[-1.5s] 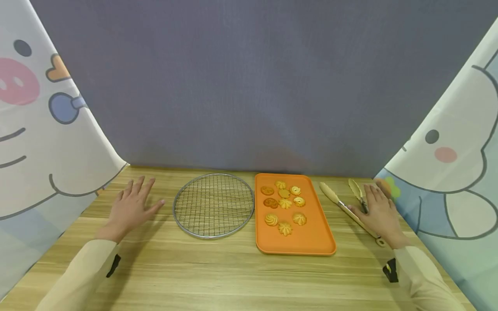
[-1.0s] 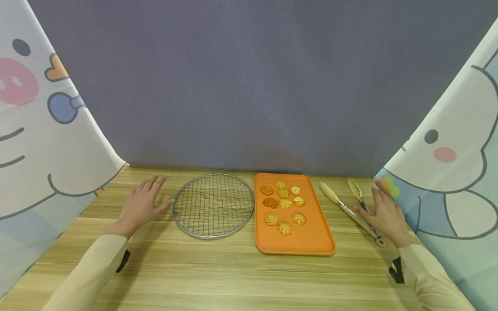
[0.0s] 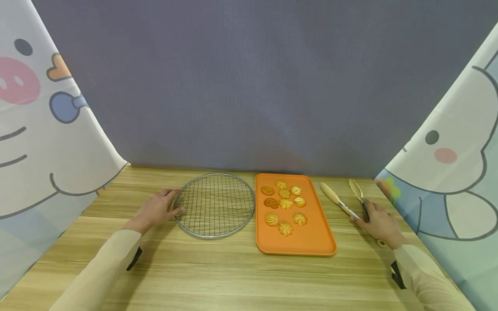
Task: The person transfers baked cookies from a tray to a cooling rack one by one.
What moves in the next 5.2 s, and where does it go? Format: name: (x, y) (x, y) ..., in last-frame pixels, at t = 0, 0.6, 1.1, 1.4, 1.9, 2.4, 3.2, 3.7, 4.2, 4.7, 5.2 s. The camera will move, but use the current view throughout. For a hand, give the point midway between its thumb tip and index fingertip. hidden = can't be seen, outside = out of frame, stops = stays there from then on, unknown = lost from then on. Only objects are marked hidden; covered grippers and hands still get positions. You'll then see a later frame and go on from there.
metal tongs with cream tips: (355, 210) (355, 210) (355, 209) (355, 209) (357, 207) (359, 206) (360, 202) (355, 200) (352, 200) (344, 201) (344, 202)
right hand: (364, 212) (360, 212) (360, 211) (360, 213) (364, 209) (366, 207) (368, 204) (363, 204) (357, 204) (351, 205) (347, 205)

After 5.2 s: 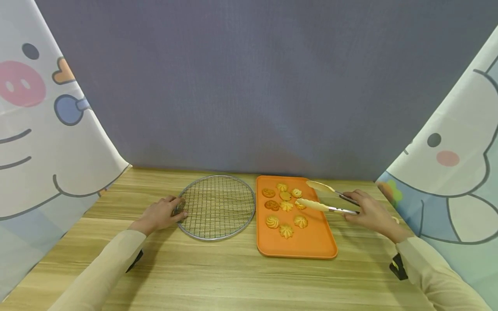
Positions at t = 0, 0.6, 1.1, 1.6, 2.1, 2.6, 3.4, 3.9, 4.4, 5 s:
metal tongs with cream tips: (344, 204) (344, 209) (342, 211) (341, 211) (340, 210) (342, 208) (322, 202) (302, 200) (280, 198) (259, 193)
pale yellow swirl cookie: (300, 206) (300, 206) (300, 206) (300, 204) (300, 204) (302, 200) (283, 197) (264, 196) (245, 197) (223, 193)
right hand: (347, 207) (346, 213) (343, 215) (342, 214) (342, 214) (343, 212) (323, 207) (302, 204) (279, 201) (256, 196)

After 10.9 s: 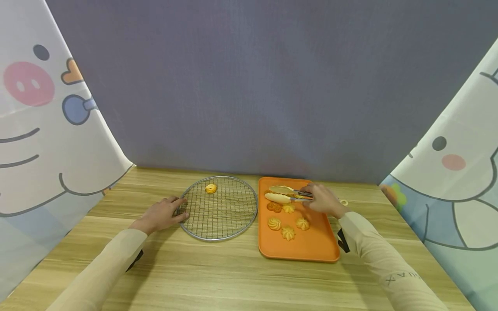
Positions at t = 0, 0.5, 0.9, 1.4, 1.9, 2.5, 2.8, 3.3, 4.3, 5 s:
metal tongs with cream tips: (304, 196) (305, 194) (298, 191) (283, 191) (265, 191) (256, 188) (254, 189) (254, 189) (258, 187) (274, 191)
golden brown chocolate chip cookie: (271, 193) (271, 190) (266, 187) (251, 187) (234, 189) (227, 184) (226, 186) stops
right hand: (303, 200) (303, 197) (297, 194) (281, 194) (262, 193) (253, 189) (252, 190) (251, 190) (255, 190) (269, 194)

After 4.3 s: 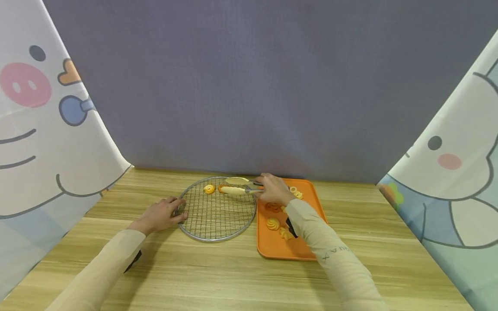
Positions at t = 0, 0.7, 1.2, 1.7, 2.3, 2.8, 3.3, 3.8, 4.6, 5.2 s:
metal tongs with cream tips: (257, 187) (272, 191) (282, 195) (296, 200) (308, 205) (309, 206) (309, 206) (309, 206) (302, 202) (287, 198)
dark brown chocolate chip cookie: (272, 207) (272, 207) (272, 207) (272, 207) (272, 207) (272, 207) (272, 205) (272, 205) (265, 200) (251, 197)
right hand: (253, 190) (268, 194) (280, 199) (294, 203) (307, 207) (309, 210) (309, 210) (309, 209) (301, 205) (284, 201)

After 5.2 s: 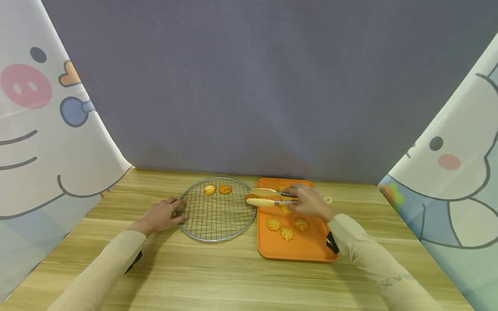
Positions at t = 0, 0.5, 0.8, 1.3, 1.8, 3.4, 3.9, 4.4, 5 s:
metal tongs with cream tips: (287, 199) (277, 195) (273, 192) (271, 192) (271, 192) (298, 204) (308, 212) (315, 218) (315, 223)
dark brown chocolate chip cookie: (251, 198) (243, 195) (240, 191) stops
right hand: (285, 202) (275, 197) (270, 195) (269, 195) (269, 195) (296, 208) (307, 215) (315, 221) (315, 227)

